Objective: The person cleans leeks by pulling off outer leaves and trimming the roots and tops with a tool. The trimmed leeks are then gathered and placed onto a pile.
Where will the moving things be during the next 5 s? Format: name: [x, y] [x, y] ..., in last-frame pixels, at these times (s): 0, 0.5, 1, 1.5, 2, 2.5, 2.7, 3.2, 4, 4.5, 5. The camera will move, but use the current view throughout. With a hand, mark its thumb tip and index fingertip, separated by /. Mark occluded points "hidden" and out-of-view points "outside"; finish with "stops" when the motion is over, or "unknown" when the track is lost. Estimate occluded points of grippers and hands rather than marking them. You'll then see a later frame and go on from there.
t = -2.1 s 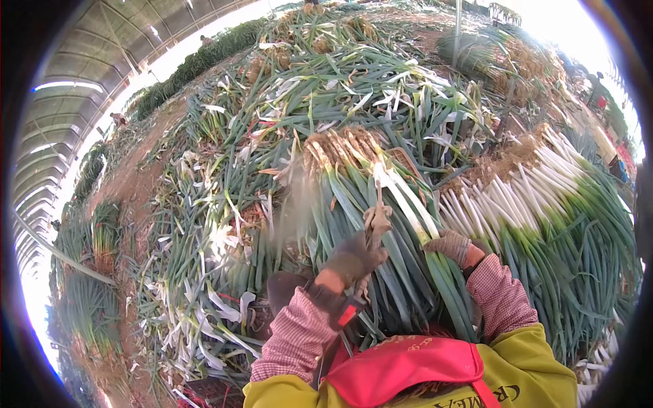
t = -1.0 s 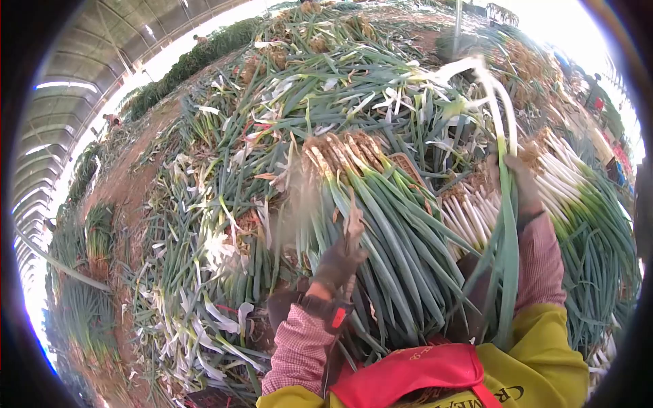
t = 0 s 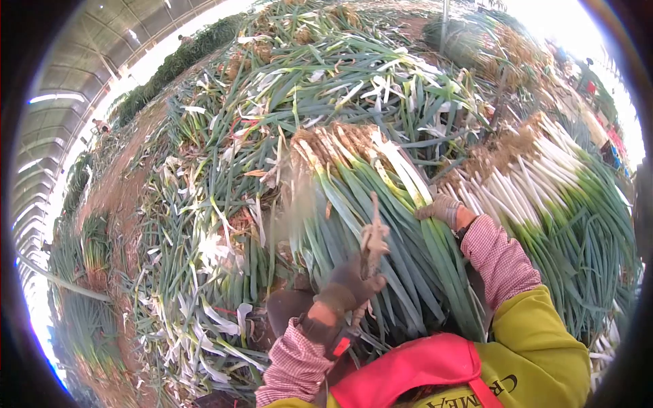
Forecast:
cloth-wrapped peeling tool with hose: [372, 245] [419, 238] [397, 254] [386, 216] [391, 177] [392, 199] [405, 242] [393, 234] [355, 226] [362, 243] [319, 216]
bunch of leeks: [431, 216] [448, 198] [427, 214] [430, 214] [434, 219] [435, 221] [441, 213] [444, 225] [429, 244] [546, 137] [364, 187]
left hand: [381, 279]/[365, 256] [423, 274]/[400, 256] [403, 288]/[380, 273] [393, 242]/[386, 223] [398, 197]/[382, 192] [396, 222]/[387, 209] [407, 280]/[392, 263] [404, 272]/[385, 253] [361, 251]/[350, 236] [371, 276]/[358, 252] [337, 238]/[317, 231]
right hand: [417, 215]/[424, 204] [435, 191]/[440, 194] [414, 214]/[423, 208] [418, 220]/[424, 214] [423, 222]/[430, 216] [425, 224]/[429, 211] [435, 215]/[435, 213] [438, 230]/[435, 226] [419, 253]/[430, 239] [543, 125]/[527, 124] [355, 188]/[356, 186]

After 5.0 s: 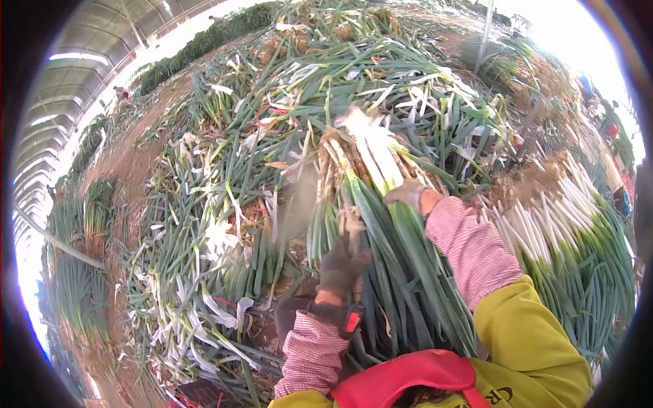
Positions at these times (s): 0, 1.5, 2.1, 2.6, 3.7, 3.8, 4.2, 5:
cloth-wrapped peeling tool with hose: [350, 226] [399, 202] [390, 181] [385, 246] [368, 230] [367, 230] [385, 237] [359, 183]
bunch of leeks: [398, 202] [441, 239] [441, 239] [453, 225] [386, 213] [386, 214] [417, 223] [403, 217]
left hand: [367, 253]/[344, 242] [408, 222]/[390, 214] [399, 195]/[385, 197] [390, 277]/[380, 263] [383, 255]/[363, 242] [381, 256]/[359, 243] [395, 262]/[375, 243] [367, 194]/[355, 189]
right hand: [389, 202]/[389, 199] [434, 241]/[431, 244] [434, 242]/[431, 245] [444, 231]/[448, 226] [376, 220]/[384, 220] [376, 218]/[382, 220] [411, 215]/[408, 220] [393, 214]/[394, 218]

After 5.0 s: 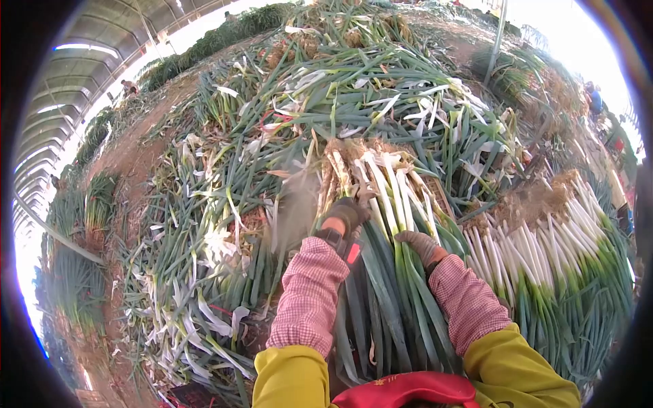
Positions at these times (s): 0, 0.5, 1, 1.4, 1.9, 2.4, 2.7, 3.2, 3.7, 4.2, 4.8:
cloth-wrapped peeling tool with hose: [362, 201] [362, 216] [370, 290] [370, 292] stops
bunch of leeks: [405, 240] [405, 245] [436, 281] hidden hidden hidden hidden hidden hidden hidden hidden
left hand: [370, 215]/[357, 208] [373, 242]/[369, 219] [382, 294]/[361, 272] [491, 254]/[486, 227] unknown
right hand: [395, 237]/[396, 240] [395, 237]/[394, 240] [413, 248]/[406, 245] [444, 306]/[445, 266] unknown

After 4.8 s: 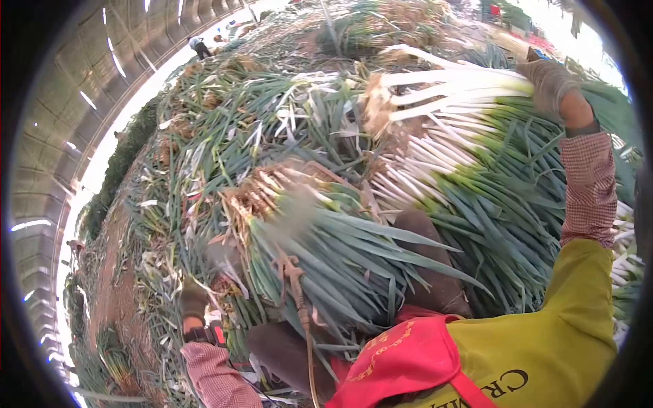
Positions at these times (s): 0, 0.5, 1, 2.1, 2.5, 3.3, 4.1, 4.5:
cloth-wrapped peeling tool with hose: [292, 275] [288, 271] [265, 278] [291, 268] [292, 258] [255, 225] [251, 230] [275, 262]
bunch of leeks: [520, 84] [469, 158] [448, 159] [448, 159] hidden hidden hidden hidden
single leek: hidden hidden [244, 235] [295, 228] [289, 224] [280, 222] [298, 233] [303, 229]
left hand: [200, 289]/[197, 287] [304, 286]/[283, 276] [289, 299]/[270, 295] [310, 294]/[295, 287] [307, 284]/[296, 279] [266, 234]/[256, 236] [265, 239]/[258, 240] [297, 296]/[284, 280]
right hand: [537, 90]/[522, 72] [474, 185]/[481, 166] [281, 263]/[286, 232] [304, 235]/[300, 229] [299, 233]/[293, 220] [285, 233]/[286, 228] [314, 243]/[308, 231] [307, 236]/[306, 225]

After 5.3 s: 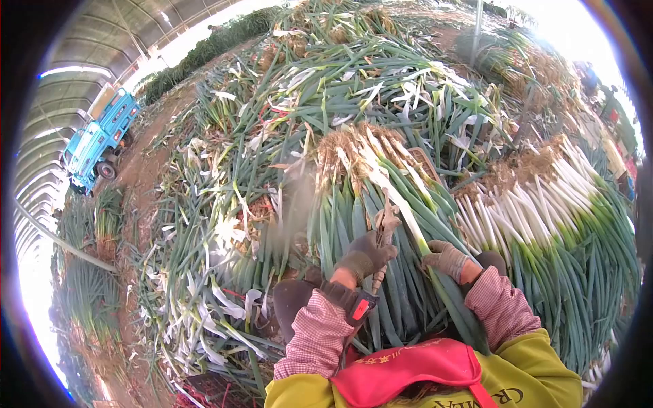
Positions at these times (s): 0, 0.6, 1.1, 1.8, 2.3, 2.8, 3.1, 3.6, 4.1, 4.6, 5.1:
cloth-wrapped peeling tool with hose: [386, 224] [390, 224] [391, 224] [393, 222] [392, 246] [399, 255] [399, 255] [399, 255] [399, 255] [399, 246] [320, 233]
single leek: [425, 251] [434, 250] [433, 262] [428, 260] [446, 236] [453, 281] [498, 286] [595, 217] [611, 228] [595, 205] hidden
long outer leek leaf: hidden hidden hidden hidden hidden hidden hidden [407, 268] [255, 242] [248, 249] [248, 249]
left hand: [394, 249]/[379, 239] [398, 252]/[383, 239] [398, 251]/[383, 236] [401, 250]/[384, 232] [396, 274]/[383, 256] [347, 194]/[309, 180] [395, 143]/[395, 143] [343, 183]/[338, 154] [172, 248]/[160, 234] [400, 292]/[386, 263] [337, 263]/[312, 247]
right hand: [422, 263]/[424, 251] [434, 256]/[429, 249] [429, 269]/[430, 259] [426, 273]/[431, 263] [447, 249]/[443, 240] [456, 302]/[454, 286] [496, 312]/[496, 291] [602, 238]/[600, 211] [613, 249]/[612, 222] [497, 211]/[499, 197] [354, 258]/[359, 242]

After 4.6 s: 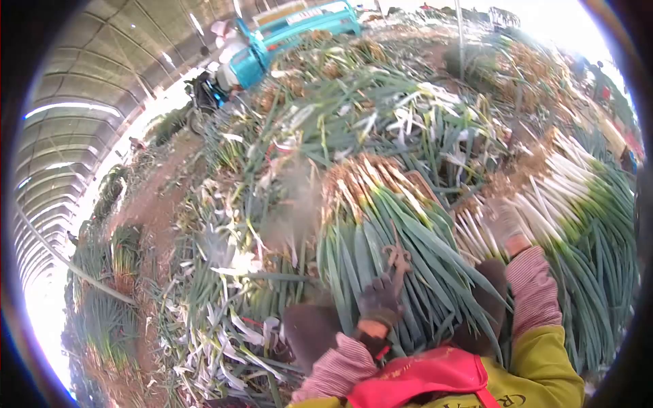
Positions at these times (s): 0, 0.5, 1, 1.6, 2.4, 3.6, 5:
cloth-wrapped peeling tool with hose: [398, 263] [327, 258] [356, 260] [385, 265] [382, 293] [355, 232] [454, 379]
single leek: [362, 222] [362, 222] [362, 222] [394, 251] [389, 252] [393, 264] [472, 98]
left hand: [401, 304]/[386, 279] [343, 283]/[320, 272] [371, 287]/[357, 273] [392, 283]/[375, 274] [386, 311]/[370, 305] [362, 237]/[352, 248] [278, 205]/[294, 122]
right hand: [484, 217]/[486, 204] [358, 278]/[361, 263] [385, 277]/[383, 258] [416, 279]/[411, 265] [391, 269]/[398, 259] [391, 278]/[400, 270] [537, 122]/[524, 106]

